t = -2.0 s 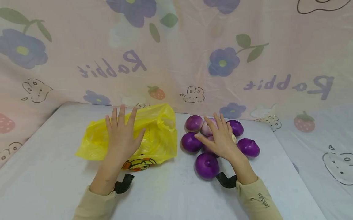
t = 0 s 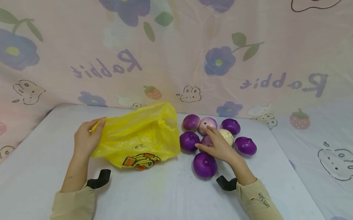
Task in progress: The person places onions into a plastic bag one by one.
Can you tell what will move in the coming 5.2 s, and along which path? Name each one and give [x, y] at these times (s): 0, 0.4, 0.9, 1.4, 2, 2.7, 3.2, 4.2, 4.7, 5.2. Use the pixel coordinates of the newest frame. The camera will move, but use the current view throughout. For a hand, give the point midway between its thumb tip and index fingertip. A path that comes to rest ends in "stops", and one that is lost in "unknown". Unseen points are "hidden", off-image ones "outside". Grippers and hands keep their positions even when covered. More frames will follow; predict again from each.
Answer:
light purple onion: [207, 144] [207, 144] [210, 146] [209, 140] [199, 130] [175, 124] [160, 126] [144, 134] [141, 139] [143, 139]
left hand: [102, 119] [103, 119] [108, 122] stops
right hand: [201, 137] [201, 140] [206, 144] [205, 133] [196, 122] [172, 115] [155, 117] [143, 127] [142, 130] [149, 127]

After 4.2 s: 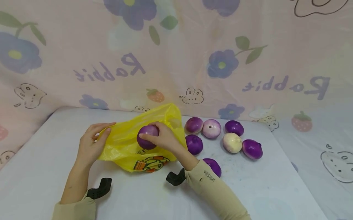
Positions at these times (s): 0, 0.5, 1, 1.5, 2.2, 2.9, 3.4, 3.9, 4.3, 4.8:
right hand: [146, 130] [145, 133] [152, 131] [166, 125] [187, 126] [198, 135] [205, 146] [208, 156] [208, 163] [207, 166]

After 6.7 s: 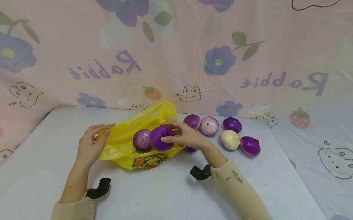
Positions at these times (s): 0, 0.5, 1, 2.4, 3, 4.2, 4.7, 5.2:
large dark purple onion: [162, 139] [162, 129] [161, 131] [156, 140] stops
dark purple onion: [190, 147] [190, 147] [190, 147] [190, 147] [190, 147] [193, 143] [192, 143] [195, 137]
right hand: [163, 133] [165, 123] [164, 125] [173, 127] [188, 127] [188, 140] [190, 140] [194, 133]

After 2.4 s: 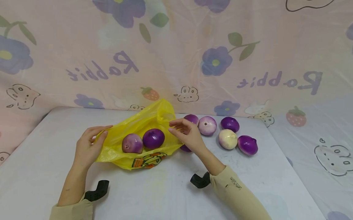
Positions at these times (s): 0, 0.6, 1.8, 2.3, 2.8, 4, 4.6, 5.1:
dark purple onion: [186, 147] [186, 147] [190, 142] [190, 142] [193, 136] [162, 123] [146, 122] [142, 123]
right hand: [171, 127] [186, 127] [187, 140] [188, 139] [192, 133] [164, 118] [147, 117] [140, 118]

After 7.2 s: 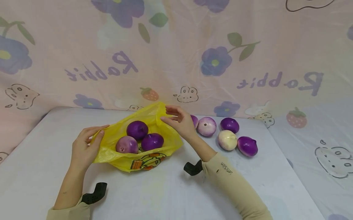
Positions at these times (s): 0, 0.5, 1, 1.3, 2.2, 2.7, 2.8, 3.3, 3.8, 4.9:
small mauve onion: [193, 122] [193, 122] [193, 122] [189, 123] [189, 123] [189, 118] [189, 118] [182, 113] [169, 110] [149, 122]
right hand: [166, 113] [181, 113] [187, 116] [188, 118] [190, 121] [190, 117] [190, 116] [183, 111] [171, 108] [151, 119]

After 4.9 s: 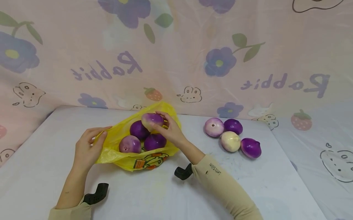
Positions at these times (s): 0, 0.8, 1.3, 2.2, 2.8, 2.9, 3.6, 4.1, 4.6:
small mauve onion: [152, 122] [160, 123] [153, 130] stops
right hand: [155, 119] [159, 122] [158, 125] [164, 120] [177, 116] [181, 116] [202, 116] [208, 119] [209, 120]

